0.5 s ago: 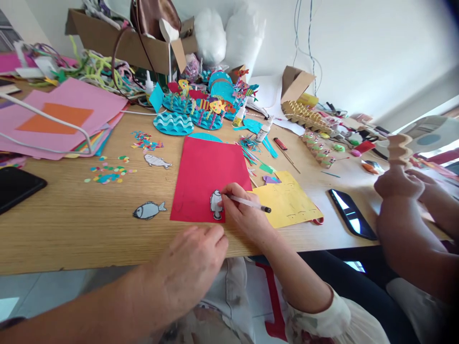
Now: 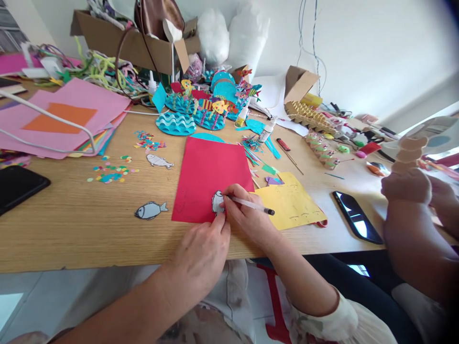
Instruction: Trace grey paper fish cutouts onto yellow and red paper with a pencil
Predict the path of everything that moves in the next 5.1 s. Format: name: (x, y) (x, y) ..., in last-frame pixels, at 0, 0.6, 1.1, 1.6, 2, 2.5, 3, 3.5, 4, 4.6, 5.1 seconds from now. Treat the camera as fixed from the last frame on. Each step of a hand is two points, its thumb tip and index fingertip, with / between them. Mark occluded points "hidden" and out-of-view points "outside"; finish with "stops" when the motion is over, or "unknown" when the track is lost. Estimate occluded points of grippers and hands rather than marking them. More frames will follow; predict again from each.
clear pen with black tip: (249, 204) (248, 202) (250, 197) (240, 190) (237, 190) (235, 190) (235, 190) (237, 186) (235, 189) (234, 187) (233, 184)
right hand: (225, 197)/(222, 199) (224, 197)/(221, 200) (223, 198)/(220, 200) (222, 208)/(218, 208) (221, 208)/(215, 208) (220, 209)/(215, 209) (219, 207)/(215, 208) (221, 205)/(216, 204) (219, 208)/(216, 209) (220, 205)/(216, 205) (218, 202)/(216, 201)

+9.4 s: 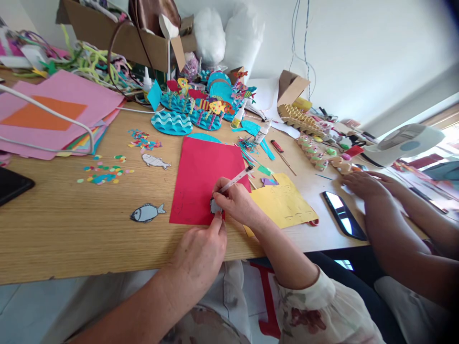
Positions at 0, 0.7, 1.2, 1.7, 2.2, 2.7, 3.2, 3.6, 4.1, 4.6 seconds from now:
clear pen with black tip: (233, 182) (233, 180) (237, 179) (235, 180) (234, 180) (245, 177) (238, 205) (231, 203) (267, 198) (252, 248)
grey paper fish cutout: (215, 206) (215, 206) (215, 206) (216, 206) (215, 206) (216, 205) (218, 204) (218, 205) (239, 211) (192, 237)
left hand: (209, 236)/(222, 218) (209, 236)/(223, 218) (210, 234)/(222, 218) (212, 234)/(222, 219) (211, 233)/(222, 219) (209, 235)/(223, 219) (213, 234)/(221, 220) (213, 235)/(222, 219) (209, 227)/(221, 227) (193, 221)/(206, 199)
right hand: (217, 196)/(216, 197) (218, 195)/(216, 196) (218, 194)/(217, 195) (217, 194)/(215, 195) (218, 195)/(216, 196) (223, 186)/(223, 188) (221, 198)/(216, 184) (219, 198)/(215, 183) (236, 191)/(239, 176) (222, 217)/(223, 203)

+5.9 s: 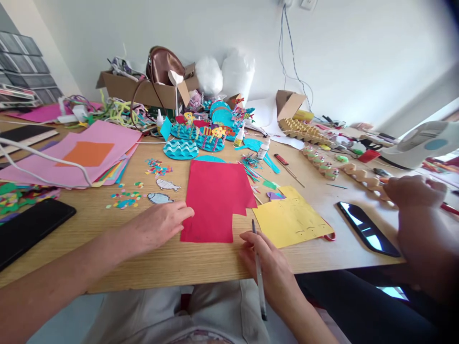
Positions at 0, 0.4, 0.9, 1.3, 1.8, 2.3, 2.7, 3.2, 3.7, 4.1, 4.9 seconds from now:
clear pen with black tip: (258, 270) (265, 267) (259, 265) (265, 259) (261, 253) (267, 240) (262, 239) (259, 249) (280, 257) (291, 245) (283, 235)
red paper sheet: (215, 199) (215, 199) (215, 199) (215, 199) (215, 199) (215, 199) (224, 194) (223, 189) (220, 215) (221, 227) (221, 228)
left hand: (181, 224)/(191, 223) (182, 219)/(186, 205) (186, 219)/(189, 207) (178, 210)/(180, 197) (181, 207)/(183, 194) (183, 207)/(182, 195) (192, 199)/(197, 190) (208, 182)/(210, 174) (205, 236)/(202, 211) (168, 210)/(171, 202) (157, 243)/(162, 233)
right hand: (247, 248)/(240, 239) (243, 249)/(250, 234) (238, 247)/(244, 231) (244, 242)/(249, 227) (241, 236)/(247, 223) (247, 225)/(254, 214) (244, 224)/(251, 214) (243, 234)/(249, 217) (259, 233)/(270, 223) (268, 237)/(271, 218) (273, 237)/(267, 216)

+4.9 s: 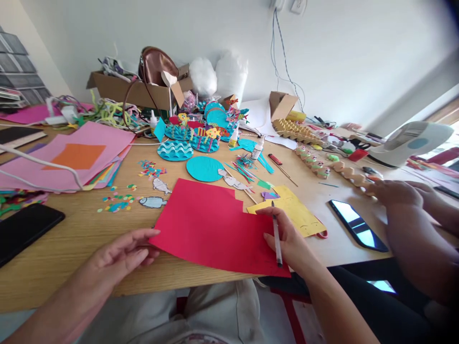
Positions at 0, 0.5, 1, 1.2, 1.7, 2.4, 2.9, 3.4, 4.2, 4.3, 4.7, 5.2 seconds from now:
clear pen with black tip: (276, 234) (272, 225) (263, 216) (298, 218) (262, 211) (257, 215) stops
red paper sheet: (215, 229) (206, 226) (201, 234) (199, 224) stops
right hand: (267, 237)/(261, 216) (265, 226)/(259, 206) (254, 211)/(250, 200) (264, 202)/(253, 204) (244, 209)/(242, 209) (239, 211)/(238, 212) (239, 211)/(238, 213) (243, 214)/(244, 216) (238, 211)/(237, 213) (239, 211)/(238, 213) (242, 215)/(244, 216) (239, 211)/(238, 213)

